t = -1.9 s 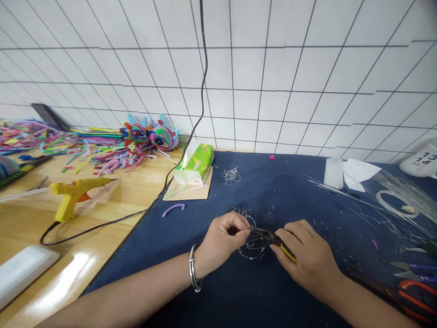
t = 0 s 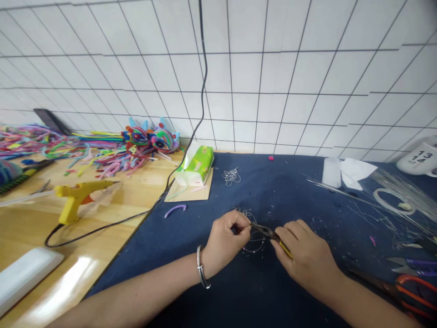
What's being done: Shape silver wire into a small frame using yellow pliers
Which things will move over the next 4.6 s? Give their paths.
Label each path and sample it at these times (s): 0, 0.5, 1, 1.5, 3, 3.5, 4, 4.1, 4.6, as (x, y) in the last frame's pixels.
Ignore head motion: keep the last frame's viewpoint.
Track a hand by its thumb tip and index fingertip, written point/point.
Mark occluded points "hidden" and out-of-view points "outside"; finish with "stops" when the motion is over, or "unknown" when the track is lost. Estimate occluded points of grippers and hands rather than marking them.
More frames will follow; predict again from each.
right hand: (278, 241)/(278, 238) (278, 243)/(278, 238) (280, 239)/(277, 237) (280, 239)/(275, 234) (278, 248)/(278, 239) (279, 253)/(281, 245) stops

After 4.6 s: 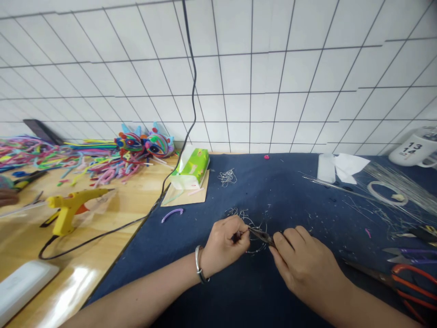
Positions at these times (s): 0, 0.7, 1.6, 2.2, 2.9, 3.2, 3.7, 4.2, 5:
yellow-handled pliers: (268, 240) (275, 224) (277, 225) (278, 222) (279, 234) (280, 228) stops
left hand: (245, 231)/(245, 238) (243, 225)/(241, 230) (249, 229)/(247, 233) (248, 229)/(247, 232) (250, 228)/(250, 232) stops
right hand: (275, 249)/(276, 245) (279, 229)/(278, 220) (286, 235)/(276, 219) (281, 229)/(279, 222) (281, 240)/(276, 233) (285, 235)/(279, 227) (284, 236)/(278, 229) stops

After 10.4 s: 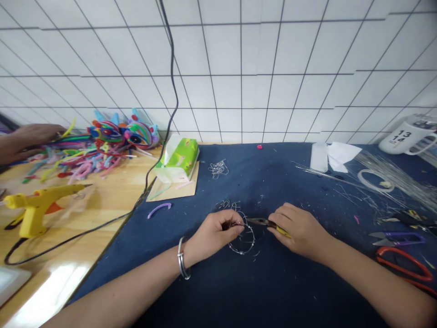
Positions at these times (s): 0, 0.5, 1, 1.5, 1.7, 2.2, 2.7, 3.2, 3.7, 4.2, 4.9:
right hand: (273, 228)/(270, 223) (274, 228)/(271, 222) (275, 228)/(271, 221) (273, 228)/(269, 222) (271, 228)/(268, 223) (268, 230)/(265, 224) (267, 232)/(264, 227) (267, 231)/(265, 227) (267, 232)/(264, 226) (267, 232)/(264, 227) (267, 236)/(263, 228)

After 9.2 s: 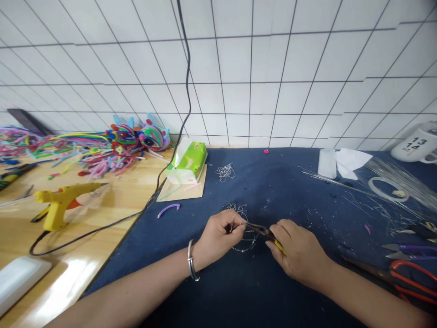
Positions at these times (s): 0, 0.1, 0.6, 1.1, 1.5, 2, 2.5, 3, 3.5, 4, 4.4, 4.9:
yellow-handled pliers: (268, 233) (267, 233) (266, 234) (267, 233) (271, 229) (273, 223) (267, 220) (256, 205) (254, 204) (262, 211) (266, 224) (269, 225)
round silver wire frame: (243, 235) (243, 235) (244, 234) (245, 236) (244, 236) (237, 231) (224, 229) (221, 224) (220, 224) (221, 225) (221, 228) (228, 227)
small bent silver wire piece: hidden hidden hidden hidden hidden hidden hidden (240, 208) (240, 208) (241, 211) (243, 216) (249, 216)
left hand: (242, 226)/(244, 230) (242, 225)/(244, 230) (240, 224)/(242, 231) (243, 225)/(242, 231) (247, 226)/(247, 228) (242, 223)/(243, 223) (230, 220)/(230, 222) (225, 216)/(225, 218) (224, 216)/(226, 216) (226, 215)/(227, 216) (226, 218)/(224, 217) (232, 217)/(238, 212)
right hand: (273, 242)/(272, 237) (272, 243)/(271, 236) (270, 246)/(270, 238) (272, 243)/(272, 239) (274, 238)/(272, 230) (274, 231)/(274, 222) (268, 229)/(268, 219) (261, 209)/(262, 204) (259, 208)/(260, 203) (265, 221)/(268, 212) (265, 234)/(266, 223) (269, 234)/(269, 228)

